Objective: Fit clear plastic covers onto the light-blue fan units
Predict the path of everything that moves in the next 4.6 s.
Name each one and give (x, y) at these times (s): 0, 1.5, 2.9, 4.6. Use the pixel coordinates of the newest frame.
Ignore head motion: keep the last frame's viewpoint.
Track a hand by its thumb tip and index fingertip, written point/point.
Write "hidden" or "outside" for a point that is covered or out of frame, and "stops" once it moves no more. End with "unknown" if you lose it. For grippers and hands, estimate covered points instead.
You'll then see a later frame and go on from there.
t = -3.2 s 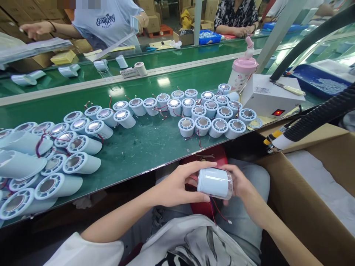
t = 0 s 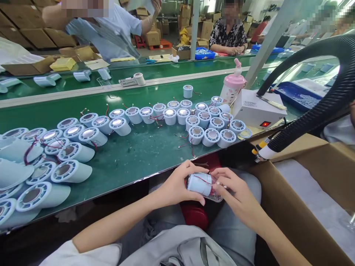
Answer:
light-blue fan unit: (199, 184) (251, 166) (222, 194) (229, 197)
clear plastic cover: (215, 191) (256, 174) (233, 199) (241, 202)
left hand: (207, 205)/(209, 173) (253, 169)/(253, 158) (216, 218)/(229, 180) (221, 217)/(235, 182)
right hand: (212, 187)/(215, 199) (249, 178)/(257, 172) (242, 198)/(233, 187) (245, 211)/(234, 185)

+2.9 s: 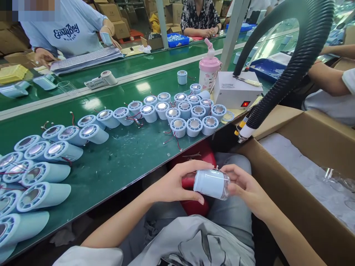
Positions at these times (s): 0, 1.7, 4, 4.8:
light-blue fan unit: (209, 183) (216, 185) (156, 82) (156, 82)
clear plastic cover: (220, 186) (228, 187) (158, 85) (158, 85)
light-blue fan unit: (94, 134) (94, 134) (154, 165) (186, 183)
left hand: (205, 208)/(213, 168) (210, 206)/(220, 169) (154, 161)/(154, 160) (194, 167)/(196, 175)
right hand: (227, 184)/(220, 174) (231, 195)/(220, 171) unknown

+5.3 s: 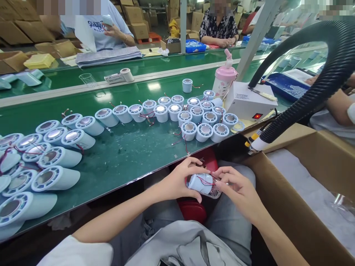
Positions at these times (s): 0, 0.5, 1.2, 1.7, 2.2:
light-blue fan unit: (200, 183) (206, 185) (210, 192) (211, 194) (212, 196)
clear plastic cover: (214, 188) (218, 190) (220, 194) (221, 196) (223, 199)
left hand: (206, 206)/(211, 175) (209, 194)/(213, 170) (207, 217)/(218, 176) (206, 219)/(219, 178) (207, 222)/(222, 181)
right hand: (216, 181)/(220, 195) (218, 200)/(213, 183) (222, 206)/(219, 182) (226, 191)/(218, 184) (225, 178)/(215, 194)

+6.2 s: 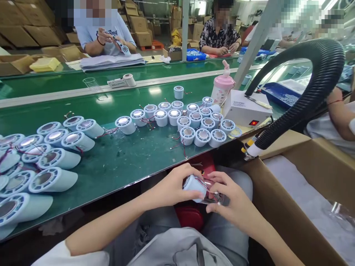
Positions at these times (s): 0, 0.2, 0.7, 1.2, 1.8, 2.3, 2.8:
light-blue fan unit: (195, 188) (198, 190) (206, 190) (209, 196) (212, 197) (214, 199) (213, 195)
clear plastic cover: (214, 193) (213, 196) (216, 196) (219, 199) (222, 201) (225, 203) (222, 199)
left hand: (204, 198)/(205, 182) (205, 214)/(208, 182) (207, 205)/(211, 176) (206, 221)/(216, 180) (206, 222)/(218, 183) (207, 225)/(222, 185) (211, 213)/(216, 181)
right hand: (209, 200)/(210, 201) (213, 189)/(216, 204) (215, 207)/(212, 187) (222, 205)/(218, 187) (226, 189)/(219, 191) (225, 180)/(217, 197) (231, 200)/(216, 185)

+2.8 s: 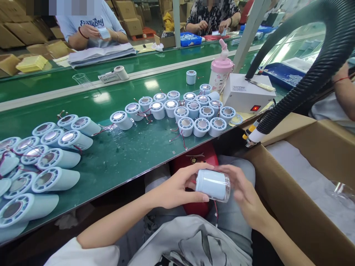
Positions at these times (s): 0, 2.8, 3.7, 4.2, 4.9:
light-blue fan unit: (211, 185) (195, 72) stops
clear plastic cover: (222, 188) (195, 75) stops
light-blue fan unit: (121, 120) (145, 141) (212, 181) (213, 179) (215, 183)
clear plastic cover: hidden (216, 180) (226, 184) (225, 184) (227, 186)
left hand: (211, 202)/(215, 170) (143, 130)/(154, 137) (215, 202)/(222, 170) (214, 199)/(219, 164) (213, 208)/(223, 168)
right hand: (231, 187)/(216, 174) (214, 187)/(205, 168) (224, 173)/(232, 188) (225, 196)/(223, 177) (229, 191)/(224, 173)

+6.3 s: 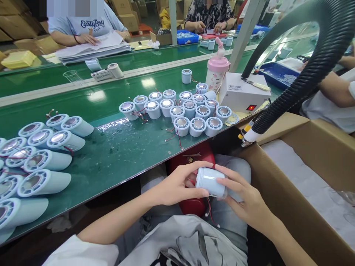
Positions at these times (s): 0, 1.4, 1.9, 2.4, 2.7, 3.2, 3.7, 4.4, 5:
light-blue fan unit: (211, 182) (166, 76) stops
clear plastic cover: (220, 185) (167, 80) stops
light-blue fan unit: (129, 110) (129, 110) (123, 115) (172, 180) (190, 182) (198, 182) (202, 182) (205, 188) (207, 189)
clear plastic cover: hidden hidden hidden (211, 187) (210, 172) (212, 185) (214, 185) (216, 189) (219, 192)
left hand: (211, 196)/(214, 167) (152, 87)/(149, 84) (129, 126)/(129, 113) (177, 157)/(178, 170) (201, 180)/(200, 177) (201, 202)/(209, 170) (204, 200)/(209, 166) (202, 213)/(214, 171) (203, 214)/(216, 173)

